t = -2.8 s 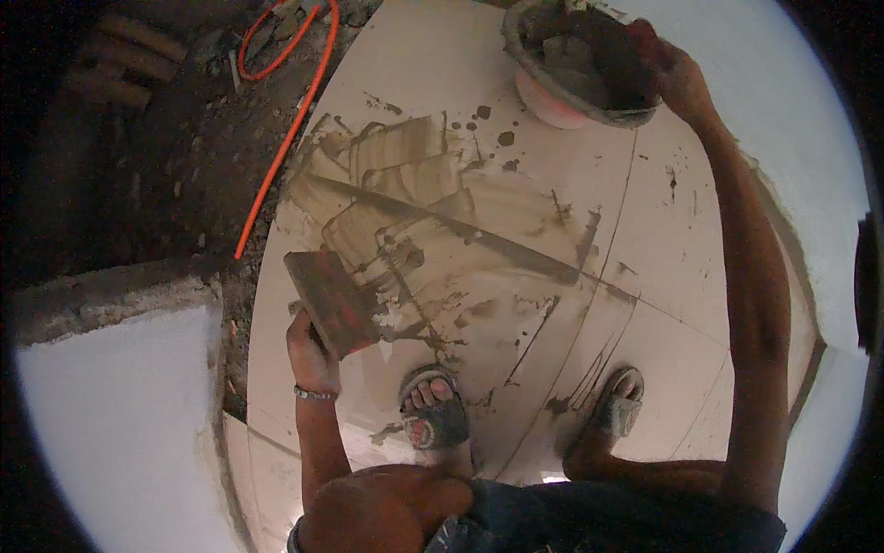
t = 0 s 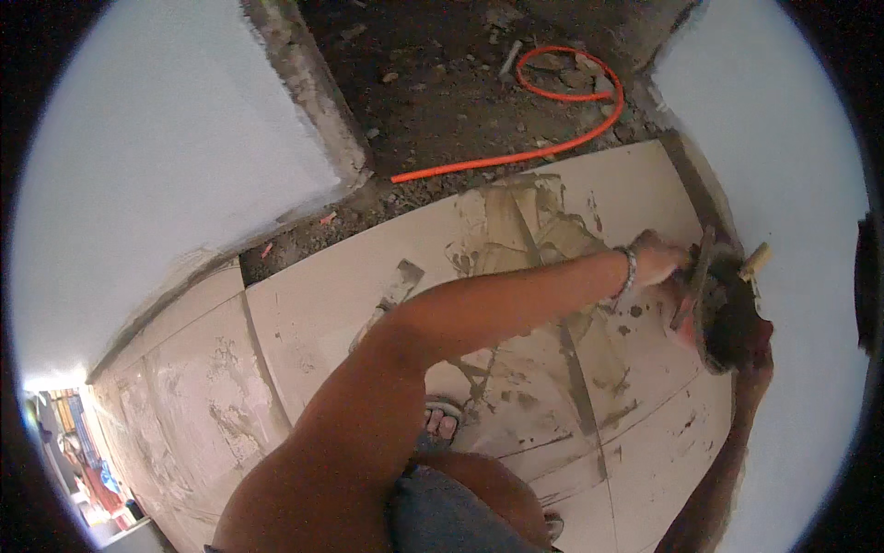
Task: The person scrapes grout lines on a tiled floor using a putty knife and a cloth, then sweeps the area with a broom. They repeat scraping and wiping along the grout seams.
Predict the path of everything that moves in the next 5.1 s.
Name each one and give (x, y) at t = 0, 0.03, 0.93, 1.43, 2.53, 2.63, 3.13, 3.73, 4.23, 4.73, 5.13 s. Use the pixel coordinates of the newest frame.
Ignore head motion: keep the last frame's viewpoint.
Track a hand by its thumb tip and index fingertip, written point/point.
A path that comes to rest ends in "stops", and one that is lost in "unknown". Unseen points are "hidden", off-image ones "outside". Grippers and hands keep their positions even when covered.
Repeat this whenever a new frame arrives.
rectangular reddish grout float: (693, 279) (699, 280) (690, 272) (690, 284) (767, 290) (767, 291) (763, 299) (748, 312) (775, 310) (769, 317) (766, 316)
left hand: (688, 263)/(685, 268) (683, 266)/(680, 268) (684, 255)/(690, 255) (687, 269)/(689, 269) (760, 282)/(767, 264) (762, 277)/(767, 262) (769, 292)/(769, 277) (757, 299)/(758, 293) (776, 302)/(781, 290) (763, 311)/(771, 298) (757, 313)/(765, 296)
right hand: (760, 340)/(765, 327) (756, 338)/(763, 324) (762, 350)/(771, 340) (760, 345)/(770, 329) (698, 473)/(701, 467) (663, 521)/(665, 519) outside outside/(604, 552) outside/(606, 551) stops

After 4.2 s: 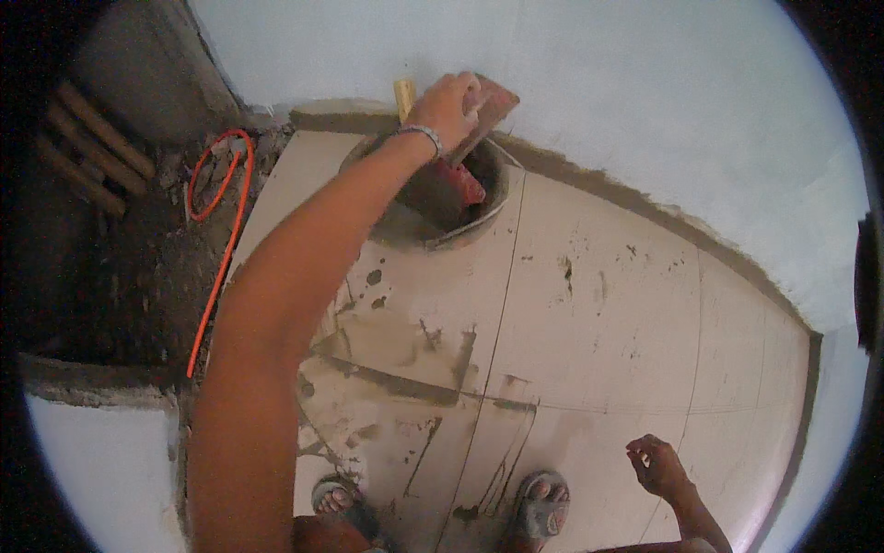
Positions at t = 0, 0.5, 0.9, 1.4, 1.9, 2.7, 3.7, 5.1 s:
rectangular reddish grout float: (482, 116) (487, 127) (484, 131) (478, 133) (463, 142) (463, 142) hidden hidden
left hand: (478, 109)/(471, 94) (478, 133)/(473, 114) (475, 142)/(466, 120) (482, 142)/(467, 108) (231, 364)/(227, 362) outside unknown
right hand: (633, 455)/(632, 450) (641, 452)/(637, 449) (639, 449)/(637, 446) (642, 444)/(641, 441) (661, 447)/(664, 451) outside unknown

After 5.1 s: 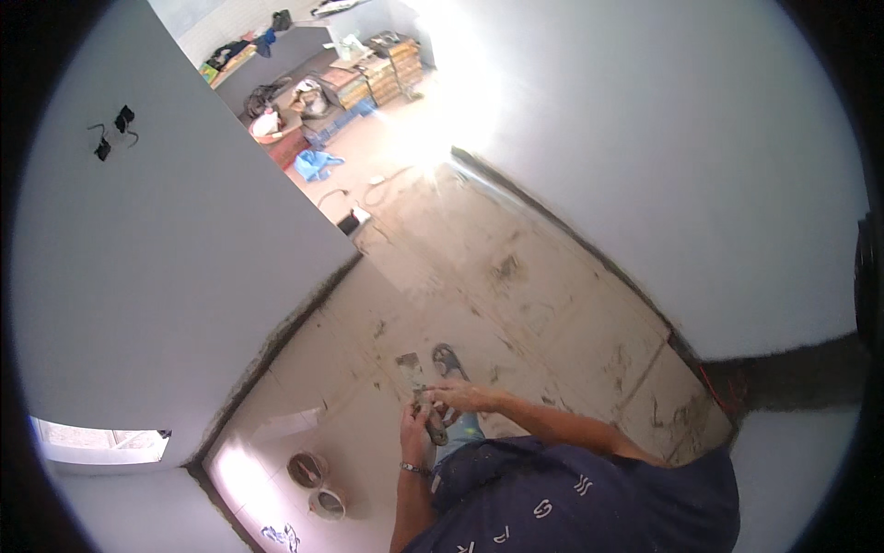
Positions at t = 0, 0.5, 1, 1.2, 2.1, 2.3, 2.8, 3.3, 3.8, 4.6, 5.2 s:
metal putty knife: (418, 391) (440, 155) (429, 76) (417, 69) (332, 57) (318, 62) (289, 121) (317, 119) (289, 89) (349, 79) (384, 68)
green broom with purple handle: hidden hidden (249, 265) (249, 265) (249, 265) (249, 265) (249, 265) (249, 265) (244, 290) (245, 214) (319, 150)
left hand: (429, 406)/(429, 393) (425, 191)/(436, 189) (376, 289)/(375, 295) (400, 268)/(406, 275) (340, 59)/(346, 62) (324, 67)/(329, 66) (280, 106)/(283, 104) (315, 121)/(314, 119) (295, 89)/(293, 90) (350, 86)/(349, 87) (382, 78)/(386, 85)
right hand: (427, 396)/(428, 400) (449, 173)/(452, 185) (437, 87)/(444, 91) (424, 75)/(431, 79) (344, 56)/(349, 61) (326, 60)/(332, 62) (297, 83)/(299, 84) (229, 190)/(232, 188) (207, 311)/(217, 311) (236, 191)/(233, 190) (289, 118)/(289, 125)

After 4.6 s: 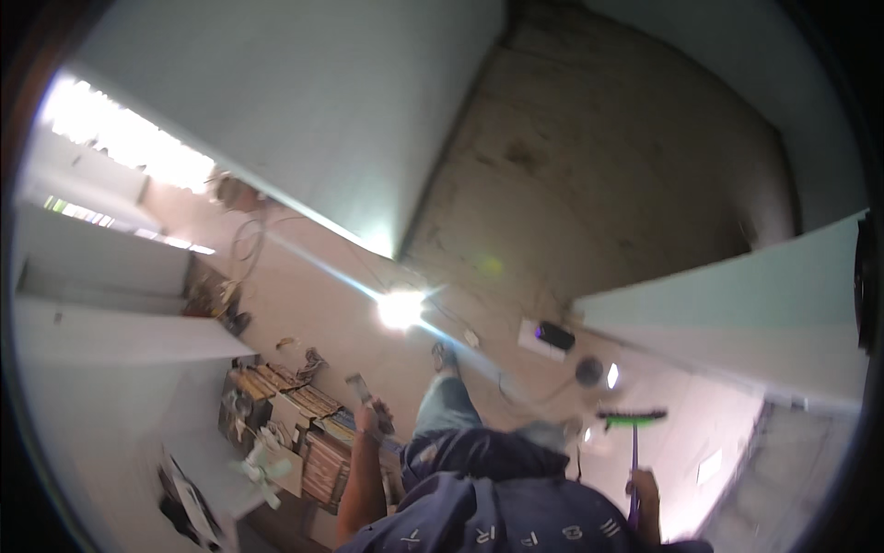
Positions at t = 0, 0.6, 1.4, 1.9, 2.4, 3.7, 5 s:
metal putty knife: (366, 400) (395, 270) (383, 221) (486, 106) (586, 76) hidden (790, 251)
green broom with purple handle: (635, 445) (548, 345) (622, 226) (653, 197) (711, 163) (795, 186) (782, 315)
left hand: (374, 402)/(375, 403) (397, 280)/(404, 277) (401, 223)/(403, 230) (492, 104)/(485, 109) (593, 85)/(590, 87) (737, 94)/(735, 95) (790, 255)/(787, 255)
right hand: (630, 470)/(631, 476) (562, 396)/(565, 398) (617, 228)/(620, 242) (643, 182)/(643, 196) (710, 152)/(707, 160) (788, 169)/(786, 169) (788, 283)/(784, 289)

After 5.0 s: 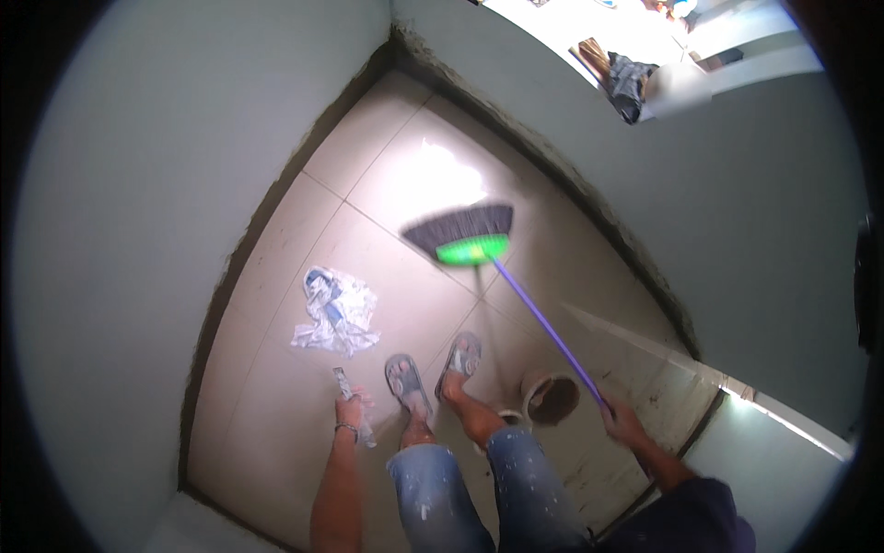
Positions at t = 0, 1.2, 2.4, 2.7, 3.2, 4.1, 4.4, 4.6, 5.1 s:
metal putty knife: (349, 398) (374, 165) (404, 112) (416, 106) (419, 102) stops
green broom with purple handle: (528, 304) (521, 275) (482, 139) stops
left hand: (355, 392)/(358, 387) (381, 159)/(380, 164) (404, 109)/(409, 114) (411, 99)/(418, 104) (419, 101)/(419, 97) (420, 98)/(420, 95) (422, 98)/(421, 95) (419, 102)/(420, 99) (418, 93)/(419, 91)
right hand: (598, 405)/(595, 388) (541, 431)/(547, 435) (418, 110)/(409, 118) (420, 106)/(411, 109) (427, 101)/(419, 101) stops

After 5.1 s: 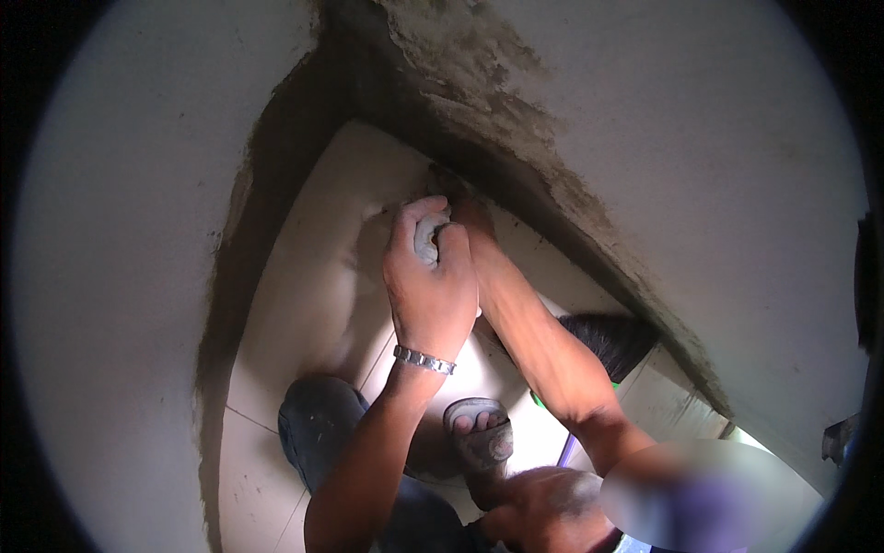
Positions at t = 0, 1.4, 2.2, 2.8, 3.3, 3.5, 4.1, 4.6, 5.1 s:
metal putty knife: (437, 207) (371, 195) (330, 171) (347, 185) (374, 182) (382, 186) (435, 243) (421, 216) (457, 253)
left hand: (445, 236)/(439, 215) (366, 216)/(375, 202) (322, 183)/(331, 172) (332, 191)/(338, 179) (368, 197)/(373, 188) (373, 202)/(379, 189) (433, 282)/(435, 258) (423, 255)/(428, 235) (465, 300)/(466, 272)
right hand: (444, 192)/(420, 198) (392, 161)/(370, 173) (351, 141)/(331, 148) (360, 151)/(342, 160) (383, 161)/(367, 170) (384, 167)/(371, 172) (446, 224)/(426, 228) (431, 199)/(414, 199) (455, 253)/(439, 248)

